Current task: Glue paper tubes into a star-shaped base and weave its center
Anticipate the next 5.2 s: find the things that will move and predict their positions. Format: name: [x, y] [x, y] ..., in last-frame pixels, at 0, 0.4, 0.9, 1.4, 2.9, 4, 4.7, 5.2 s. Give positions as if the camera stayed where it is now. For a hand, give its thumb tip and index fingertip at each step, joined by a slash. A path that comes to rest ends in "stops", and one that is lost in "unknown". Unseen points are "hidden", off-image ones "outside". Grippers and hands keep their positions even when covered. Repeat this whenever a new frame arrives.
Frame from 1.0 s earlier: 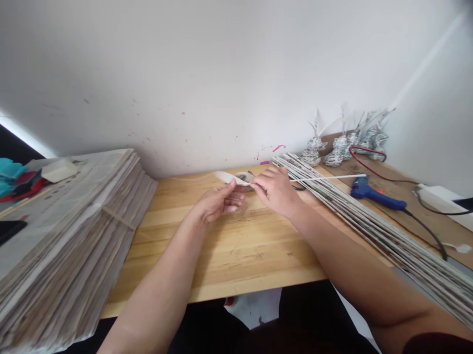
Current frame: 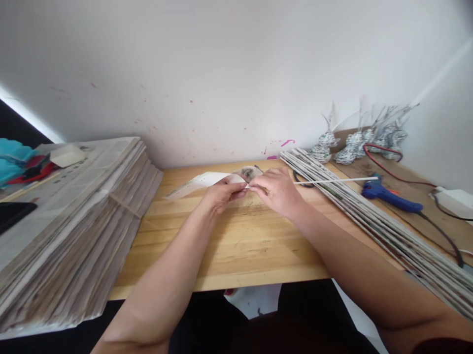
left hand: [247, 184]/[245, 178] [247, 185]/[246, 179] [245, 181]/[245, 175] [253, 184]/[248, 181] [254, 185]/[239, 181] [252, 188]/[243, 190] [254, 189]/[252, 187] [252, 189]/[251, 185]

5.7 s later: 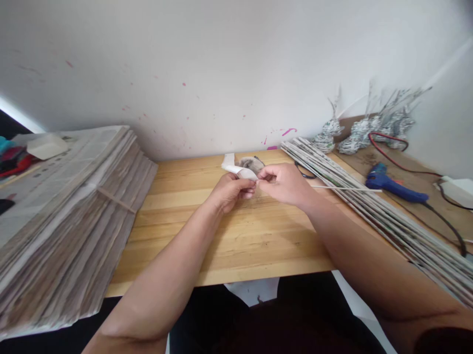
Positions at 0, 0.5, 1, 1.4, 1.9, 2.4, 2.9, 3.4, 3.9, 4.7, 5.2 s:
rolled newspaper tube with a loose paper end: [256, 179] [251, 179] [254, 174] [254, 181] [252, 206] [253, 196] [257, 182] [257, 181] [256, 179] [254, 180] [252, 181]
left hand: [256, 184]/[253, 182] [248, 180]/[248, 177] [251, 174]/[251, 172] [238, 166]/[235, 164] [211, 161]/[206, 145] [197, 146]/[187, 139] [256, 184]/[252, 184] [252, 175]/[248, 175] [248, 173]/[246, 172] [245, 169]/[244, 170] [245, 171]/[242, 169]
right hand: [260, 182]/[258, 184] [257, 181]/[252, 181] [258, 178]/[252, 177] [256, 184]/[256, 187] [255, 207]/[261, 209] [257, 199]/[260, 202] [257, 185]/[261, 190] [255, 183]/[254, 182] [253, 181]/[252, 180] [251, 183]/[252, 182] [251, 183]/[253, 185]

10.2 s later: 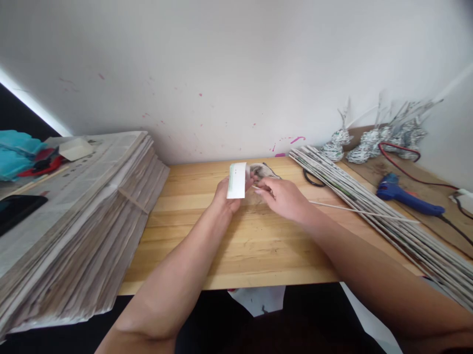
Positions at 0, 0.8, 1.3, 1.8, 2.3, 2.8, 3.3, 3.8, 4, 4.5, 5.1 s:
rolled newspaper tube with a loose paper end: [314, 203] [315, 202] [317, 204] [319, 207] [320, 208] [321, 206] [323, 209] [323, 205] [325, 207] [326, 209] [328, 210]

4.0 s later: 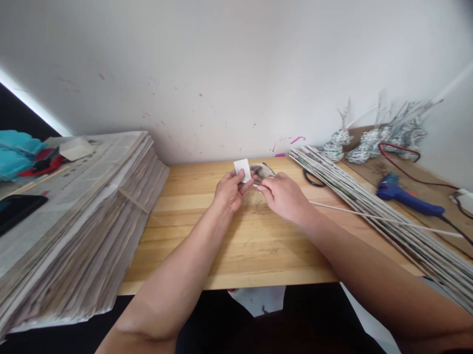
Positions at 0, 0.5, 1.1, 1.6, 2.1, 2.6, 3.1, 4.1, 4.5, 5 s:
rolled newspaper tube with a loose paper end: [325, 206] [326, 209] [328, 210] [330, 208] [345, 227] [348, 229] [332, 208] [308, 257] [265, 193] [311, 258]
left hand: [244, 171]/[244, 170] [242, 171]/[244, 170] [248, 171]/[249, 170] [245, 170]/[247, 169] [244, 170]/[246, 170] [245, 171]/[246, 171] [241, 169]/[242, 169] [254, 172]/[255, 167] [256, 173]/[255, 169] [258, 177]/[260, 172]
right hand: [258, 187]/[262, 191] [258, 188]/[262, 191] [260, 186]/[262, 193] [259, 186]/[264, 192] [258, 187]/[262, 195] [259, 186]/[261, 198] [259, 186]/[261, 189] [260, 192]/[262, 202] [263, 198]/[268, 207] [264, 196]/[262, 207]

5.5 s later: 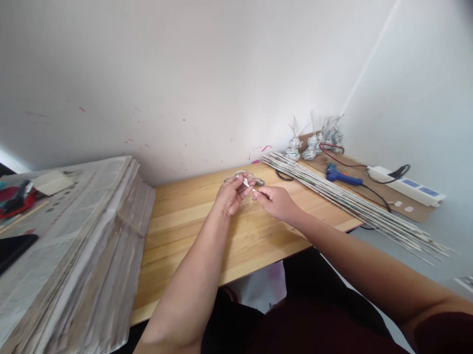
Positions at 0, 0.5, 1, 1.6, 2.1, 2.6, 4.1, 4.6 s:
rolled newspaper tube with a loose paper end: [255, 192] [258, 192] [299, 232] [302, 234] [309, 238] [297, 234] [294, 235] [294, 236]
blue hot glue gun: [341, 177] [341, 177] [341, 177] [341, 177] [344, 176] hidden [284, 167] [285, 167]
left hand: [243, 176]/[247, 173] [240, 175]/[247, 174] [251, 182]/[250, 176] [256, 186]/[252, 176] [253, 186]/[253, 179] [255, 185]/[254, 178] stops
right hand: [256, 194]/[254, 201] [256, 193]/[255, 201] [257, 191]/[255, 193] [251, 179]/[254, 182] [321, 177]/[319, 171] unknown

